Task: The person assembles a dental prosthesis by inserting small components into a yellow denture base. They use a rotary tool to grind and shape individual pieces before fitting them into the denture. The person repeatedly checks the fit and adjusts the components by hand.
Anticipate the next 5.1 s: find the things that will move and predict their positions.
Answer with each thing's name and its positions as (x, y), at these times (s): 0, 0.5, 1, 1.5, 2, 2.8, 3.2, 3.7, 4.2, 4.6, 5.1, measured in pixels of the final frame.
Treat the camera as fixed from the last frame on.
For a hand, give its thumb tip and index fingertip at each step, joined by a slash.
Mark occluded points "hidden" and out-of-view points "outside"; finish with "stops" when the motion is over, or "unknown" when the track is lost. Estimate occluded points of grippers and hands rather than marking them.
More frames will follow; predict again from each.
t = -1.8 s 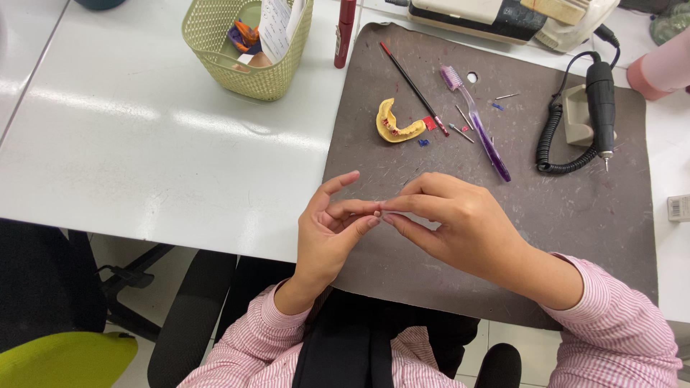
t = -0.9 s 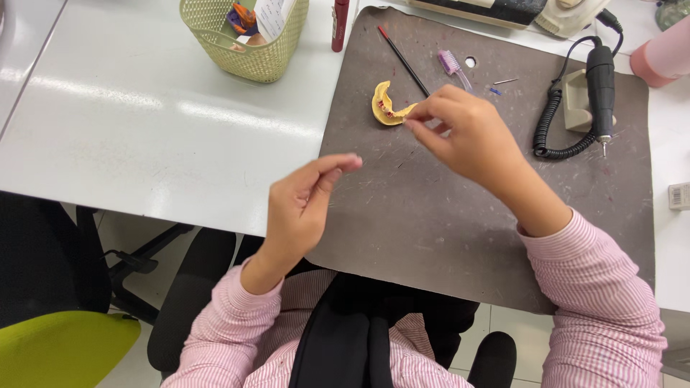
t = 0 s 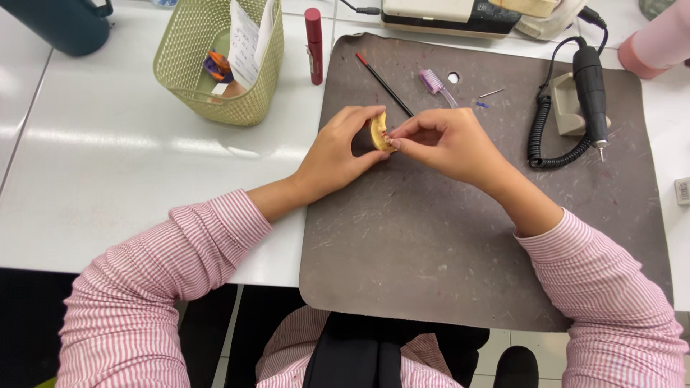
yellow dental arch model: (379, 134) (378, 139) (375, 137) (372, 135) (373, 136) (375, 138) (373, 143) (374, 158) (375, 159) (376, 160) (375, 153)
small dental crown piece: (389, 140) (390, 146) (388, 142) (386, 138) (385, 140) (387, 142) (388, 144) (383, 158) (385, 160) stops
left hand: (385, 158)/(381, 110) (383, 161)/(379, 115) (382, 160)/(374, 117) (381, 155)/(368, 116) (381, 156)/(368, 116) (382, 159)/(370, 118) (384, 163)/(363, 125) (383, 181)/(357, 139) (384, 181)/(358, 140) (386, 182)/(359, 142) (384, 180)/(369, 137)
right hand: (400, 143)/(396, 137) (402, 148)/(398, 143) (397, 149)/(393, 137) (399, 147)/(393, 130) (398, 150)/(392, 134) (400, 153)/(392, 134) (391, 163)/(392, 129) (390, 170)/(395, 139) (392, 173)/(392, 140) (392, 178)/(392, 148) (399, 171)/(398, 150)

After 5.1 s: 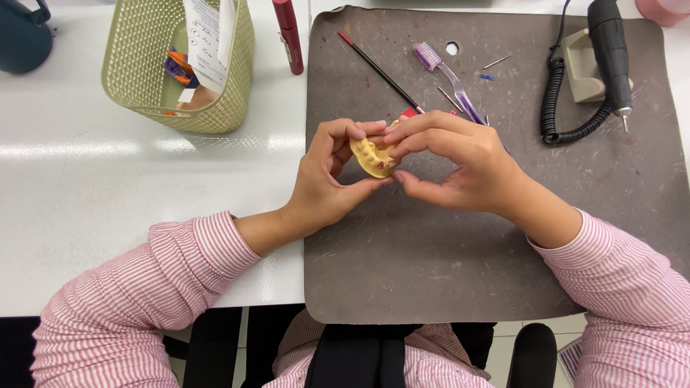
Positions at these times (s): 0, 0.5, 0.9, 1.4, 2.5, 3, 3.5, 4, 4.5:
yellow dental arch model: (372, 157) (380, 171) (376, 176) (377, 169) (370, 161) stops
small dental crown piece: (388, 163) (391, 186) (388, 189) (388, 185) (388, 165) stops
left hand: (384, 182)/(363, 136) (385, 190)/(366, 179) (379, 189)/(358, 188) (384, 190)/(360, 172) (386, 188)/(365, 134) stops
right hand: (401, 175)/(399, 153) (397, 185)/(399, 172) (394, 191)/(397, 180) (396, 188)/(396, 181) (406, 173)/(394, 161) (400, 168)/(387, 155) (397, 165)/(394, 155) (400, 160)/(391, 152) (400, 166)/(394, 158)

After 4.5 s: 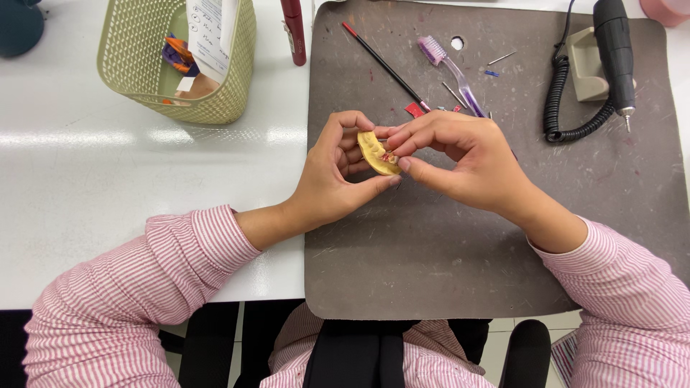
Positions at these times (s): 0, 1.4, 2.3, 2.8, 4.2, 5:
small dental crown piece: (394, 160) (393, 159) (394, 157) (392, 161) (387, 149) (383, 146)
left hand: (392, 179)/(374, 129) (391, 177)/(373, 129) (390, 174)/(367, 128) (392, 176)/(371, 131) (384, 167)/(365, 123) (383, 164)/(360, 124)
right hand: (405, 162)/(400, 154) (403, 161)/(400, 149) (406, 167)/(402, 152) (400, 164)/(402, 150) (395, 170)/(391, 140) (395, 165)/(394, 140)

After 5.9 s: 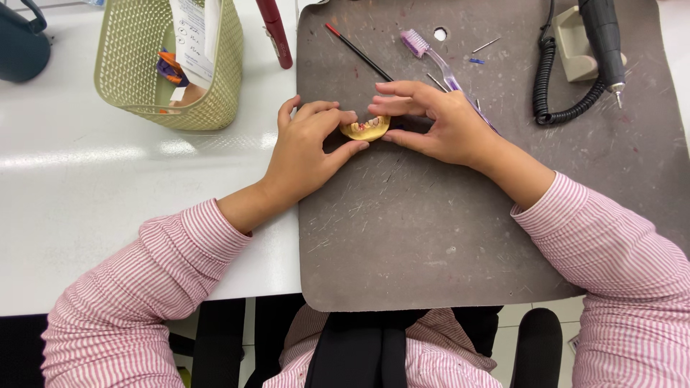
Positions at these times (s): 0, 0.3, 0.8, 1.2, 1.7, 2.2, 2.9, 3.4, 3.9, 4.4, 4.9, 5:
yellow dental arch model: (365, 129) (366, 130) (365, 136) (367, 141) (368, 141) (376, 145) (376, 145) (376, 145) (372, 143) stops
small dental crown piece: (373, 123) (373, 123) (370, 133) (372, 140) (372, 141) (378, 150) (378, 150) (378, 150) (373, 150) (370, 149) hidden hidden
small blue and red articulating paper: hidden (399, 130) (399, 130) (399, 130) (399, 130) (399, 130) (399, 130) (405, 122) (381, 146) stops
left hand: (363, 148)/(352, 123) (359, 147)/(351, 119) (356, 151)/(353, 124) (355, 154)/(354, 131) (359, 157)/(355, 130) (356, 146)/(347, 137) (352, 143)/(350, 137) (359, 150)/(362, 135) (367, 159)/(362, 150) stops
right hand: (390, 139)/(381, 88) (390, 141)/(379, 94) (384, 148)/(374, 115) (386, 150)/(373, 119) (393, 138)/(397, 115) (414, 95)/(416, 97) (415, 128)/(426, 124) (411, 123)/(418, 123) (386, 146)/(388, 145) (386, 144)/(386, 138) stops

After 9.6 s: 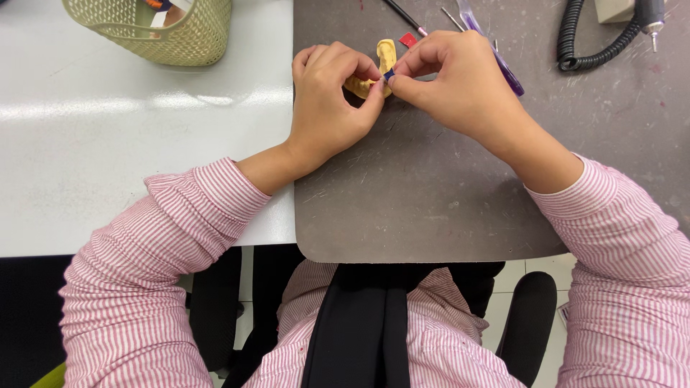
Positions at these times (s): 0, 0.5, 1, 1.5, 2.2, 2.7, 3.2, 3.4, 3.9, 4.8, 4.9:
yellow dental arch model: (379, 73) (379, 72) (381, 71) (383, 75) (381, 69) (382, 69) (385, 76) (387, 78) (381, 90) (387, 76) (385, 75)
small blue and red articulating paper: (388, 75) (387, 79) (389, 81) (391, 82) (390, 81) (390, 80) (428, 59) (439, 75) stops
right hand: (397, 82)/(402, 75) (394, 88)/(402, 79) (397, 89)/(402, 81) (399, 92)/(402, 85) (394, 90)/(399, 82) (395, 89)/(401, 81) (433, 66)/(434, 53) (420, 86)/(415, 42) (400, 103)/(395, 78) (418, 46)/(425, 38) (421, 40)/(422, 35)

